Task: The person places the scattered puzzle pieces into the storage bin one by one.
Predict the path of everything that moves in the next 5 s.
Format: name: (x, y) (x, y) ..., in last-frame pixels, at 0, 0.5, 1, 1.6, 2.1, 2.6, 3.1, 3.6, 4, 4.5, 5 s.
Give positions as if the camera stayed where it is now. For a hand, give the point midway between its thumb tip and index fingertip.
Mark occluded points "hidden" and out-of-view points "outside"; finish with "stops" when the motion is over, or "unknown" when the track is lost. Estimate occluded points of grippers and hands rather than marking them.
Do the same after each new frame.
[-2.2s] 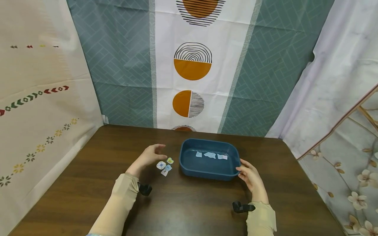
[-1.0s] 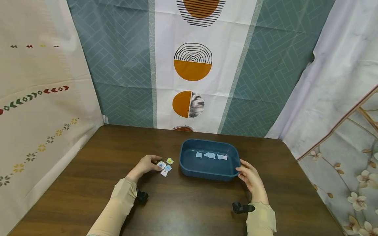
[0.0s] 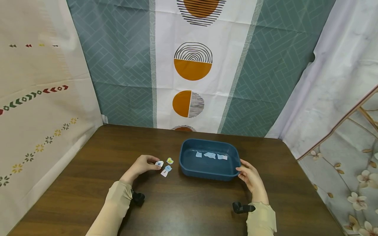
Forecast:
round white puzzle piece with blue star: (159, 164) (153, 160) (152, 160) (153, 160) (161, 156) (180, 151) (202, 155) (221, 161) (225, 165) (226, 170) (225, 171)
left hand: (158, 165) (152, 161) (151, 161) (153, 160) (160, 156) (179, 151) (201, 154) (219, 158) (224, 163) (224, 167) (222, 168)

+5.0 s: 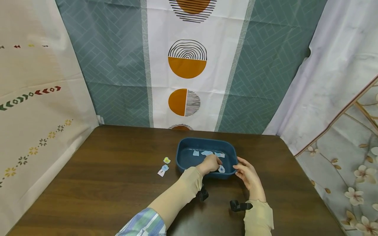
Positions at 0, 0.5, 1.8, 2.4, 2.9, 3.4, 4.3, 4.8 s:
left hand: (219, 166) (219, 165) (182, 149) (165, 158) (162, 166) (162, 170) stops

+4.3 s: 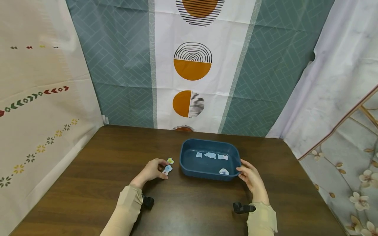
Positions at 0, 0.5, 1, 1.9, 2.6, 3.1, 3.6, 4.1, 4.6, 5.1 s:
long blue and white puzzle piece: (167, 170) (166, 169) (165, 168) (163, 162) (180, 150) (199, 153) (211, 159) (213, 166) (213, 169) (213, 169)
left hand: (166, 172) (165, 170) (163, 169) (161, 163) (177, 151) (197, 152) (210, 159) (212, 165) stops

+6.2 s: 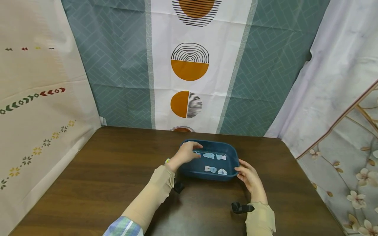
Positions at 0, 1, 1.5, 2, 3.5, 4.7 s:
left hand: (200, 152) (168, 151) (167, 159) (167, 161) (162, 160) (167, 155)

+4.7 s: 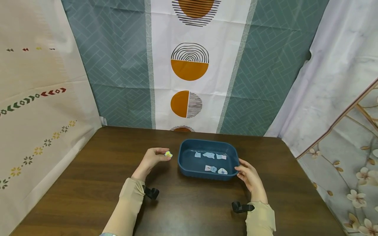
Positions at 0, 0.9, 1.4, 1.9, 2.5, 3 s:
small yellow-green puzzle piece: (168, 154) (196, 155) (200, 161) (199, 165) stops
left hand: (168, 154) (195, 155) (200, 161) (200, 165) (199, 167) (198, 166)

